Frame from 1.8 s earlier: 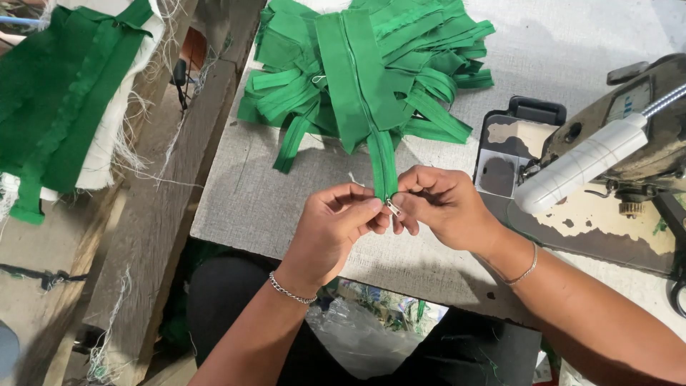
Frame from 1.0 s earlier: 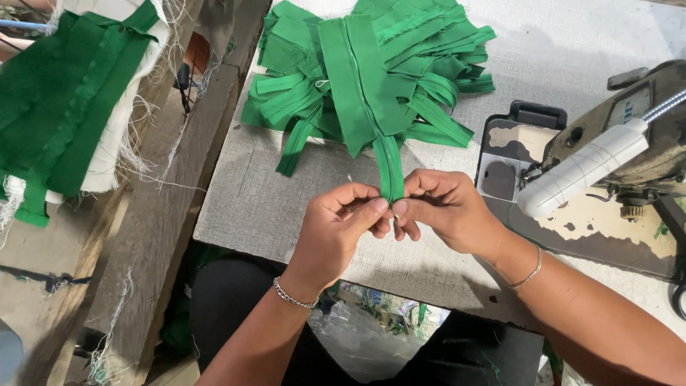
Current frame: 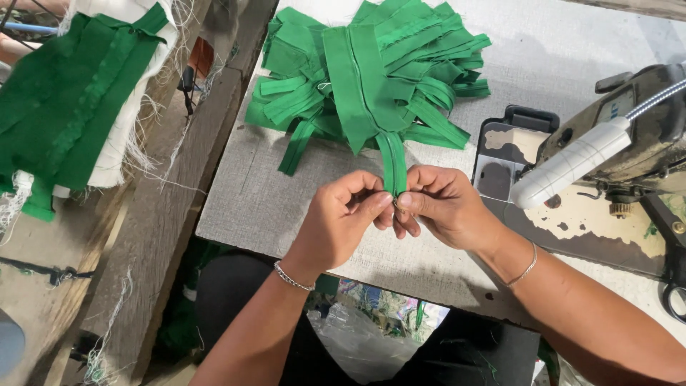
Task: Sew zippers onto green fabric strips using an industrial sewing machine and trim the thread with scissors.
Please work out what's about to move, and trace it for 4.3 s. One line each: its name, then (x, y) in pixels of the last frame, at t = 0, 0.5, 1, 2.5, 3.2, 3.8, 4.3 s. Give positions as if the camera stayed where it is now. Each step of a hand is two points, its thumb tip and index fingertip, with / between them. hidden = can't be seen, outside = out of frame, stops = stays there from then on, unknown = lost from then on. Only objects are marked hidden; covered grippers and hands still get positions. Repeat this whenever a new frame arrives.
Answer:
metal zipper slider: (396, 202) (393, 194) (397, 189) (390, 201) (388, 220) (385, 210) (389, 212)
left hand: (389, 197)/(389, 206) (385, 196)/(383, 201) (390, 194)/(389, 203) (382, 197)/(386, 205) (385, 214)/(387, 224) (380, 205)/(383, 213) (383, 207)/(389, 216)
right hand: (397, 200)/(396, 203) (396, 188)/(394, 197) (407, 184)/(402, 193) (395, 193)/(393, 200) (392, 210)/(389, 219) (392, 207)/(400, 218) (390, 207)/(392, 222)

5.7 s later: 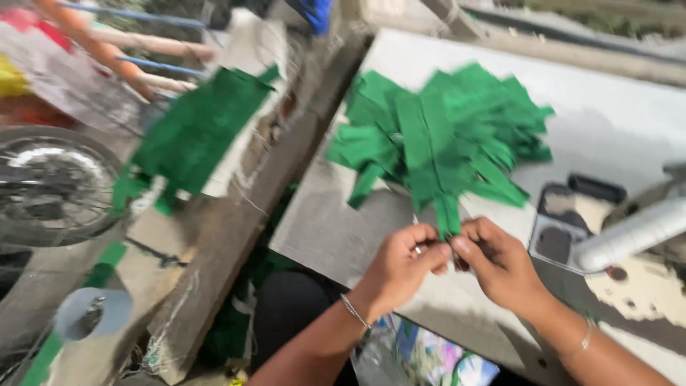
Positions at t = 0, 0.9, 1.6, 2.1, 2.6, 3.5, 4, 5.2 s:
green fabric strip with zipper: (434, 155) (431, 153) (432, 151) (431, 149) (432, 149) (433, 152) (468, 221) (492, 226)
metal zipper slider: (449, 238) (451, 238) (451, 233) (446, 241) (443, 247) (442, 251) (501, 326) hidden
left hand: (449, 248)/(447, 250) (441, 242)/(443, 247) (441, 241)/(446, 245) (436, 238)/(441, 245) (434, 239)/(439, 244) (436, 243)/(440, 249) (498, 320)/(493, 329) (619, 273)/(615, 281)
right hand: (461, 240)/(456, 248) (447, 243)/(449, 253) (450, 241)/(449, 247) (453, 246)/(443, 246) (453, 247)/(442, 245) (448, 251)/(447, 251) (507, 329)/(504, 334) (624, 265)/(629, 276)

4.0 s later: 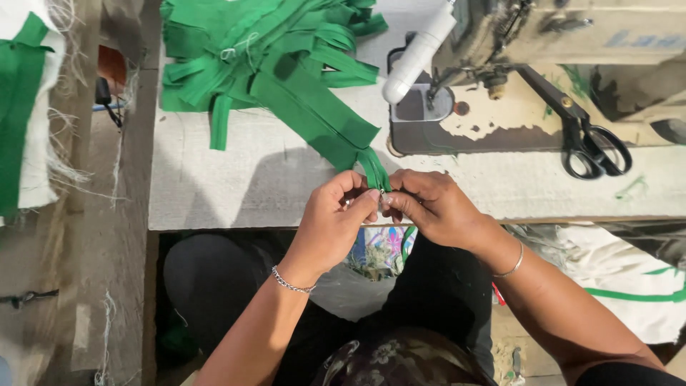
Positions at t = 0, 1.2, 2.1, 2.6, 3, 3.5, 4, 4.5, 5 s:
green fabric strip with zipper: (319, 116) (358, 111) (362, 109) (357, 110) (359, 108) (395, 112) (442, 110) (370, 157) (328, 168)
metal zipper slider: (382, 197) hidden (469, 93) (466, 97) (466, 99) (466, 101) (474, 100) (400, 148) (355, 168)
left hand: (377, 194)/(377, 203) (460, 110)/(459, 119) (461, 109)/(462, 120) (454, 111)/(455, 118) (457, 110)/(457, 119) (458, 151)/(460, 160) (471, 188)/(473, 186) (371, 190)/(359, 156) (335, 205)/(319, 165)
right hand: (387, 197)/(386, 203) (460, 100)/(466, 108) (476, 101)/(472, 111) (466, 114)/(463, 124) (474, 103)/(463, 118) (474, 154)/(471, 162) (484, 175)/(479, 181) (462, 147)/(464, 140) (437, 107)/(440, 107)

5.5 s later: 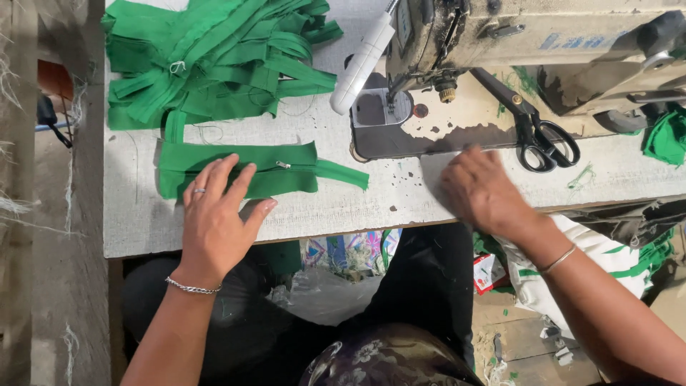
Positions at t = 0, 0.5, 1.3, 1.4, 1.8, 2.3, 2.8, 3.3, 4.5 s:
green fabric strip with zipper: (249, 172) (248, 180) (269, 190) (273, 190) (273, 197) (273, 197) (273, 197) (273, 197) (187, 377)
metal zipper slider: (283, 165) (291, 172) (317, 186) (320, 185) (324, 187) (324, 187) (324, 187) (324, 187) hidden
left hand: (274, 204)/(251, 169) (302, 221)/(282, 177) (312, 246)/(301, 189) (313, 247)/(303, 188) (353, 246)/(331, 205) (369, 255)/(348, 207) (369, 260)/(351, 208) (351, 260)/(326, 227) (221, 377)/(218, 381)
right hand: (445, 186)/(449, 185) (303, 248)/(297, 182) (362, 251)/(363, 198) (351, 265)/(344, 209) (361, 272)/(356, 211) (357, 268)/(353, 210) (353, 266)/(354, 213) (430, 241)/(432, 223) (422, 195)/(425, 177)

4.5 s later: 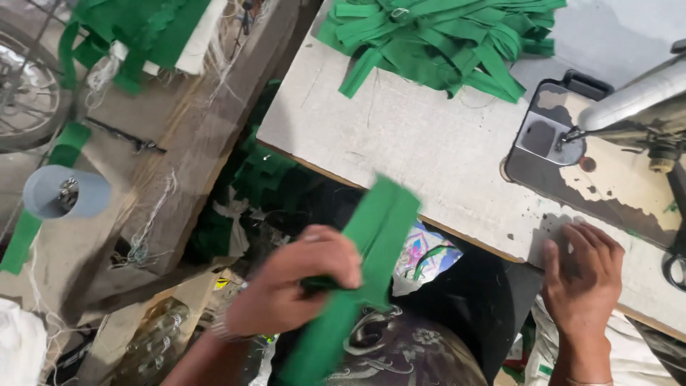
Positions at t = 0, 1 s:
green fabric strip with zipper: (359, 268) (271, 162)
left hand: (336, 284)/(351, 286) (246, 179)/(262, 168)
right hand: (549, 241)/(564, 227) (545, 238)/(550, 229)

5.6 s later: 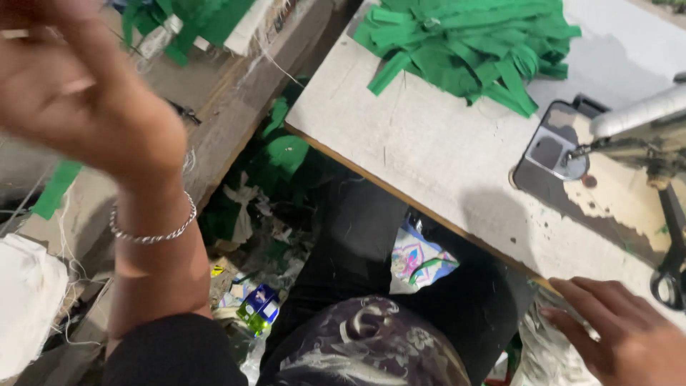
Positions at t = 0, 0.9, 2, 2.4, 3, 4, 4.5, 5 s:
green fabric strip with zipper: hidden (396, 15) (463, 257) (451, 254) (403, 170) (383, 161) (438, 175) (454, 177)
left hand: outside (420, 33)/(427, 28) (411, 142)/(411, 135) (479, 194)/(475, 181) (379, 121)/(373, 109) (352, 132)/(343, 120) (476, 238)/(492, 218) (495, 238)/(510, 219)
right hand: (549, 322)/(558, 287) (548, 254)/(552, 250) (471, 247)/(473, 254) (436, 270)/(439, 253) (535, 269)/(533, 266) (442, 260)/(493, 215) (465, 268)/(499, 218) outside

